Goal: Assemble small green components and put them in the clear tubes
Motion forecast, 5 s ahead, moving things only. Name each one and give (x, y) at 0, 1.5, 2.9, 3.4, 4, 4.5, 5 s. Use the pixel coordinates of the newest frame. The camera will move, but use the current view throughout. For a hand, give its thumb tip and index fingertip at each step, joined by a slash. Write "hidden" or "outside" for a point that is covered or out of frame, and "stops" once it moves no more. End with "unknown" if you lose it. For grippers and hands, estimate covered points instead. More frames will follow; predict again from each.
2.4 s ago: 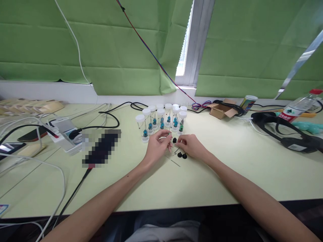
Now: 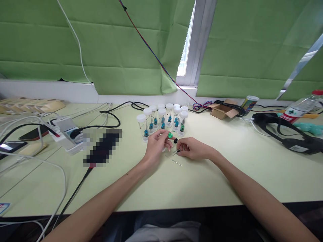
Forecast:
small green component: (170, 135) (175, 136) (174, 136) (175, 136) (176, 138) stops
left hand: (171, 131)/(171, 134) (176, 135)/(176, 133) (175, 132)/(173, 135) (177, 133)/(175, 136) (178, 135)/(175, 137) (178, 136)/(176, 137) (179, 137)/(179, 138)
right hand: (179, 154)/(179, 152) (178, 136)/(178, 137) (179, 132)/(180, 138) (179, 133)/(179, 140) (179, 133)/(180, 140) stops

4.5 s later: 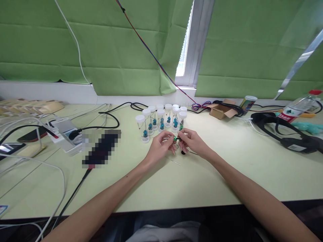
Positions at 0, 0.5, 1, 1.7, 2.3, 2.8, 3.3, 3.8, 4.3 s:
small green component: (175, 139) (175, 140) (171, 139) (168, 137) stops
right hand: (178, 132)/(180, 139) (178, 131)/(179, 139) (176, 132)/(178, 142) (175, 138)/(176, 136) (176, 135)/(178, 141) (177, 133)/(177, 141) (175, 137)/(176, 138) (177, 133)/(179, 144) (175, 138)/(177, 137)

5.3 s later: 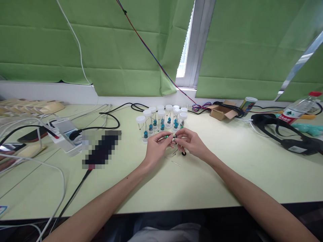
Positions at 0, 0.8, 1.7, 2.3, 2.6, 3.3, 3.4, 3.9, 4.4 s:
small green component: (168, 136) (171, 139) (172, 138) (172, 135) (170, 139) (170, 140) (171, 140) (173, 142) (173, 142)
left hand: (175, 135)/(174, 136) (171, 132)/(171, 134) (172, 132)/(173, 134) (170, 130)/(169, 147) (168, 129)/(168, 151) (170, 134)/(170, 150) (171, 134)/(171, 150) (172, 135)/(172, 150) (173, 136)/(173, 150)
right hand: (175, 139)/(176, 136) (175, 137)/(177, 144) (176, 137)/(178, 140) (177, 136)/(179, 137) (176, 139)/(177, 139) (176, 139)/(176, 139) (176, 138)/(177, 140) (177, 135)/(180, 145) (178, 133)/(180, 147)

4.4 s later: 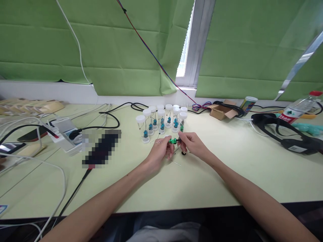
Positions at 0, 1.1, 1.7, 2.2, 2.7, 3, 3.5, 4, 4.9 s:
right hand: (178, 132)/(180, 147) (178, 133)/(181, 148) (175, 138)/(176, 139) (176, 136)/(179, 144) (178, 132)/(183, 150) (178, 132)/(178, 141) (175, 138)/(177, 141) (176, 135)/(182, 146) (175, 139)/(174, 133)

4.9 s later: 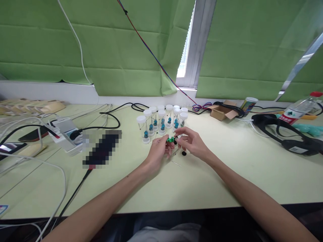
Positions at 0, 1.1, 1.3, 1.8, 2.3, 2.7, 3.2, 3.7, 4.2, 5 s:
right hand: (176, 139)/(175, 134) (177, 135)/(181, 137) (178, 135)/(183, 138) (178, 135)/(185, 142) (179, 133)/(182, 139) (177, 138)/(178, 134) (177, 136)/(179, 139) (177, 134)/(180, 142) (176, 139)/(176, 135) (177, 136)/(177, 136)

